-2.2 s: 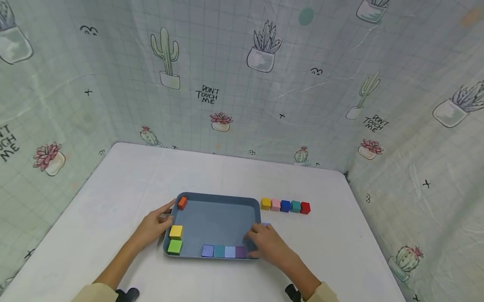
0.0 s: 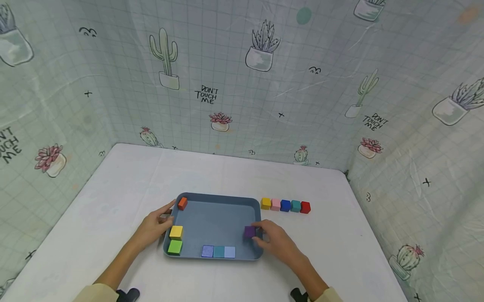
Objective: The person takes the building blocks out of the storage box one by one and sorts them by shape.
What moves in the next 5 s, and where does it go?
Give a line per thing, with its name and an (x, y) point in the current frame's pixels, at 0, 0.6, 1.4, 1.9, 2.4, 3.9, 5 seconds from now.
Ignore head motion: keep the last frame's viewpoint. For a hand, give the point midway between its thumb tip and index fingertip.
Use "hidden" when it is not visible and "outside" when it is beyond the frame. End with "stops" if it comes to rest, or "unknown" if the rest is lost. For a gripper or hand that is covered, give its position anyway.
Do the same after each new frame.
dark purple square block: (250, 232) (262, 225) (275, 221) (279, 225) stops
right hand: (251, 234) (264, 228) (276, 224) (280, 227) (280, 229) (249, 233) (233, 249)

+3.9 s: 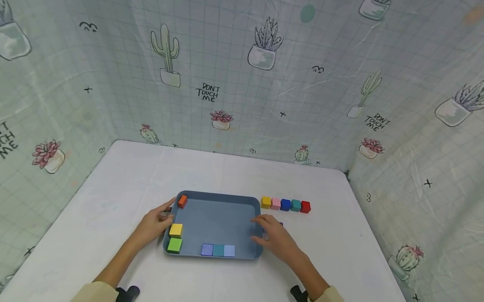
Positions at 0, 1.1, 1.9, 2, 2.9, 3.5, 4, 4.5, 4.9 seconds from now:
right hand: (249, 232) (233, 248) stops

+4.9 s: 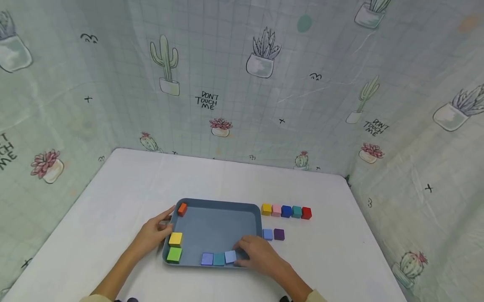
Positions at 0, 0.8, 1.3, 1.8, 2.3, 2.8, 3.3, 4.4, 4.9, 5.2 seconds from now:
light blue square block: (231, 256) (234, 253) (240, 250) (257, 241) (271, 236) (283, 231) (290, 230) (291, 236) stops
right hand: (232, 259) (235, 256) (243, 253) (259, 244) (272, 240) (285, 235) (292, 235) stops

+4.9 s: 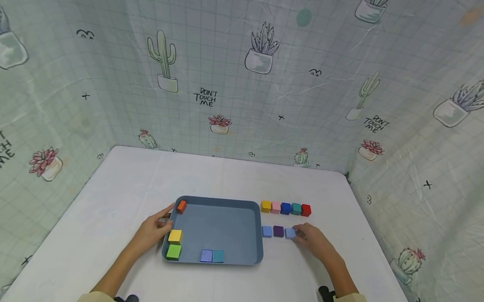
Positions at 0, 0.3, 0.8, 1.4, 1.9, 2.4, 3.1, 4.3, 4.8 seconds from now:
right hand: (291, 237) (289, 234) (279, 227) (266, 226) (255, 228) (242, 231) (225, 243) (213, 254) (214, 254)

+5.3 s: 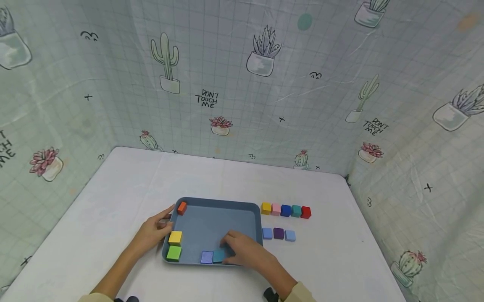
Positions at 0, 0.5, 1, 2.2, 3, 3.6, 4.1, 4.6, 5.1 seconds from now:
teal square block: (219, 256) (219, 254) (220, 252) (238, 238) (250, 233) (259, 231) (266, 231) (272, 231) (280, 230)
right hand: (220, 256) (221, 257) (222, 255) (240, 241) (253, 237) (262, 235) (267, 235) (275, 235) (283, 233)

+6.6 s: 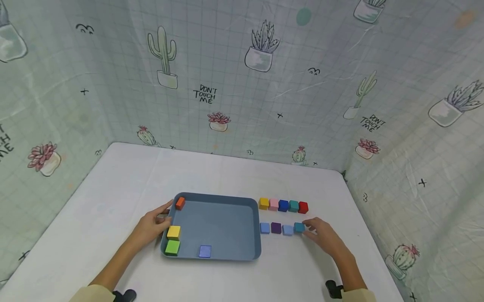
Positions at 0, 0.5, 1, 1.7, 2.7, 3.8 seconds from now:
right hand: (301, 230) (301, 233) (301, 233) (295, 225) (280, 222) (255, 222)

